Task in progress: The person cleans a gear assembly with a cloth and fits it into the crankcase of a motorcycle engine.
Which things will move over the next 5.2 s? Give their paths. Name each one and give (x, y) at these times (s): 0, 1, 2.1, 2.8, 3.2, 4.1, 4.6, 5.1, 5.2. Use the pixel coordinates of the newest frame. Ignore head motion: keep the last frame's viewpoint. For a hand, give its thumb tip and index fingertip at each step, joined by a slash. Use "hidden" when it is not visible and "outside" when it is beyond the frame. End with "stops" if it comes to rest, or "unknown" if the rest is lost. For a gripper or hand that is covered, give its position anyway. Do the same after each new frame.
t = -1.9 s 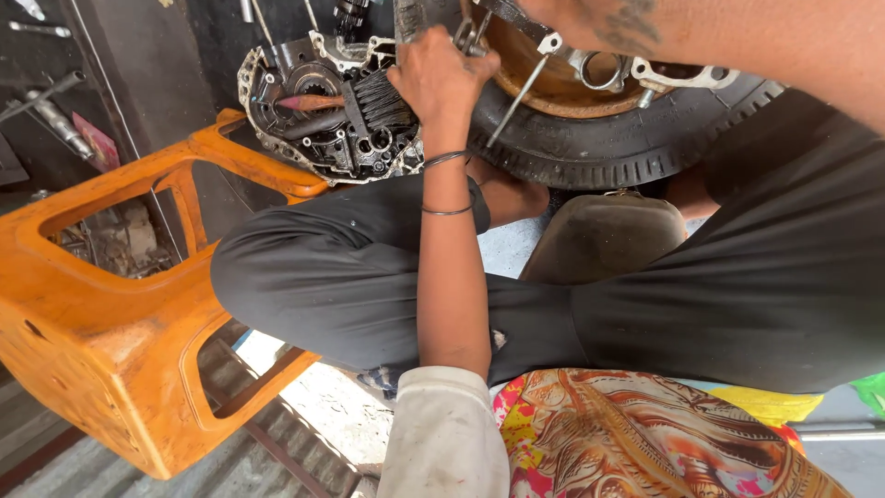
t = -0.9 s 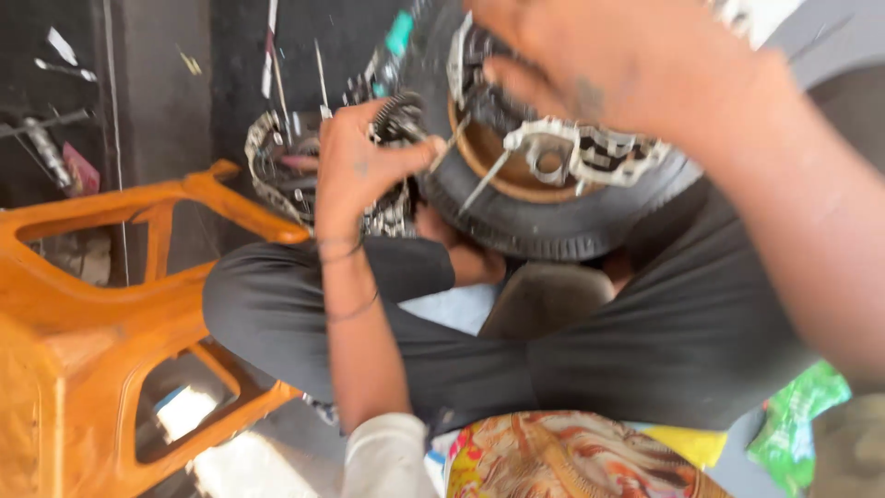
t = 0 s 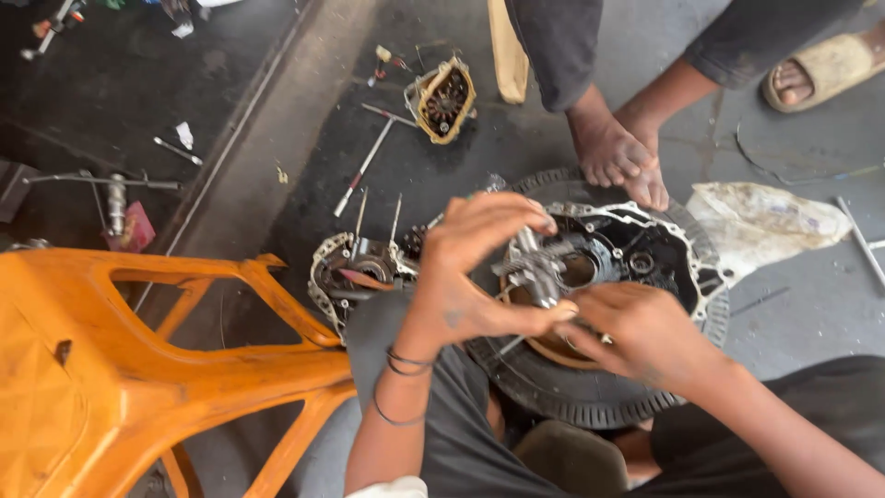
steel gear shaft assembly: (535, 266) (599, 288) (573, 337) (583, 319) (575, 316) (565, 299) (582, 316) (559, 304) (555, 302)
left hand: (558, 310)/(541, 225) (617, 339)/(609, 280) (587, 374)/(582, 292) (533, 319)/(547, 287) (539, 316)/(550, 288) (528, 305)/(531, 287) (551, 305)/(553, 316) (529, 277)/(551, 321) (528, 273)/(545, 316)
right hand: (568, 335)/(576, 312) (627, 329)/(662, 281) (596, 364)/(595, 345) (613, 360)/(637, 319) (607, 350)/(618, 283) (619, 300)/(637, 304) (641, 282)/(633, 340) (606, 297)/(618, 323) (603, 296)/(613, 314)

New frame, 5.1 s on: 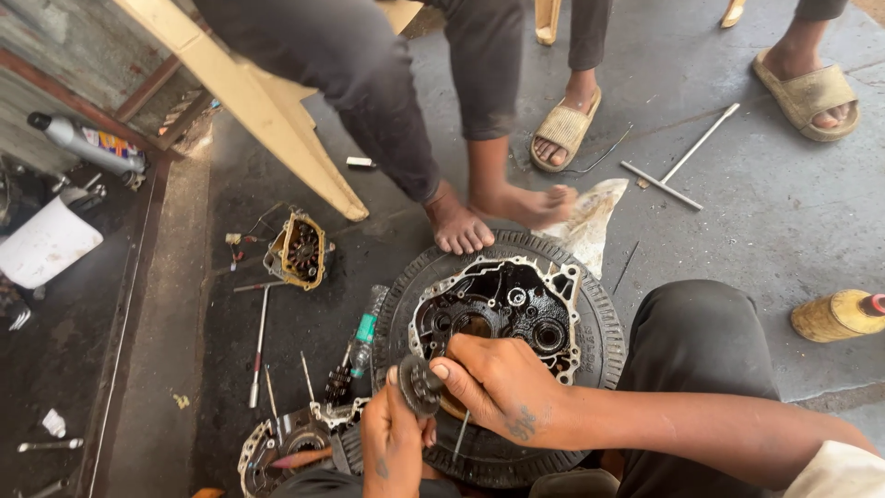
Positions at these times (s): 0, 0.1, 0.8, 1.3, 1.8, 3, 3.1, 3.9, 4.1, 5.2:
steel gear shaft assembly: (420, 385) (415, 385) outside (379, 465) (372, 485) (392, 402) (373, 373) outside outside outside
left hand: (394, 371)/(433, 399) (390, 369)/(424, 398) outside (341, 469)/outside (326, 475)/outside (360, 394)/(362, 419) (349, 365)/(350, 392) outside outside outside
right hand: (437, 363)/(466, 377) (434, 364)/(458, 371) outside (378, 420)/(402, 429) (383, 446)/(410, 452) (407, 366)/(433, 395) (394, 341)/(418, 372) outside (484, 488)/outside (462, 477)/(476, 497)

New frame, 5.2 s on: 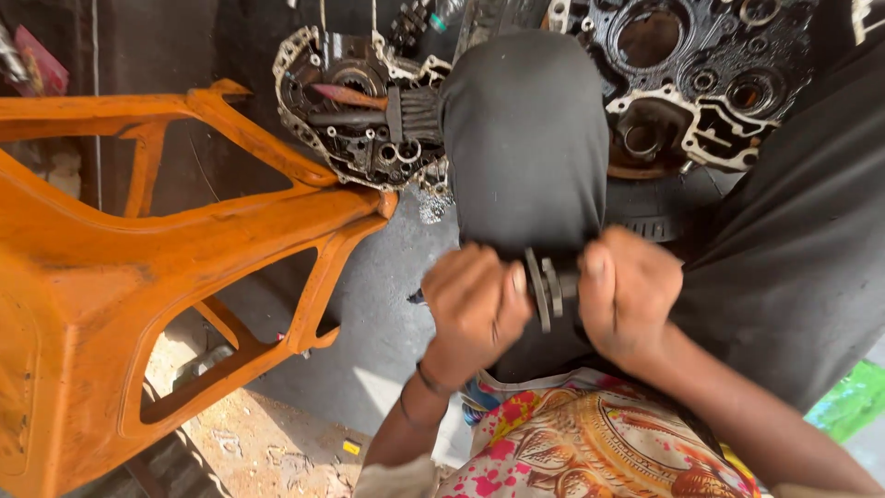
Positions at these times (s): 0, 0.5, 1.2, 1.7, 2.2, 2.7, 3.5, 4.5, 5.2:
steel gear shaft assembly: (548, 288) (539, 328) (666, 109) (793, 72) (808, 241) (797, 307) (677, 304) (689, 281) (700, 219)
left hand: (520, 267)/(496, 295) (507, 309)/(494, 335) (605, 3)/(553, 112) (739, 47)/(709, 76) (758, 317)/(815, 149) (783, 390)/(859, 239) (694, 367)/(719, 220) (688, 314)/(719, 241) (716, 227)/(705, 195)
right hand: (594, 252)/(594, 276) (571, 289)/(581, 313) (806, 36)/(724, 108) (780, 95)/(753, 58) (752, 247)/(852, 161) (740, 322)/(789, 262) (660, 352)/(748, 309) (748, 191)/(808, 67) (670, 229)/(736, 165)

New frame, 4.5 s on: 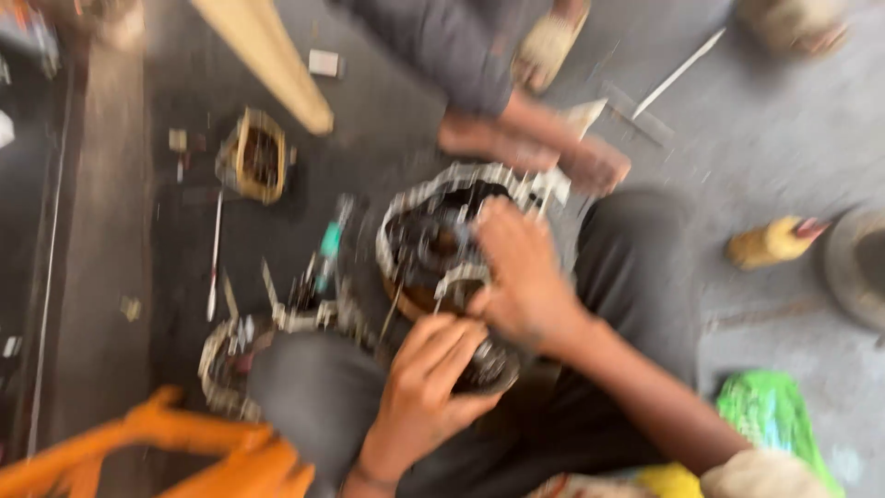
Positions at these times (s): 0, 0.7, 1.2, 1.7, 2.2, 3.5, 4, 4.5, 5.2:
steel gear shaft assembly: (487, 364) (487, 320) (495, 357) (500, 350) (507, 365) (454, 331) (463, 337) (456, 342) (446, 334)
left hand: (504, 387)/(484, 332) (492, 322)/(491, 302) (522, 379)/(478, 318) (528, 380)/(485, 299) (527, 394)/(491, 314) (478, 348)/(437, 291) (476, 366)/(429, 289) (475, 355)/(427, 286) (473, 350)/(420, 287)
right hand: (469, 300)/(476, 227) (478, 333)/(480, 283) (490, 364)/(508, 343) (494, 364)/(539, 339) (509, 374)/(529, 367) (497, 357)/(484, 303) (508, 344)/(486, 300) (513, 323)/(491, 304) (497, 347)/(481, 321)

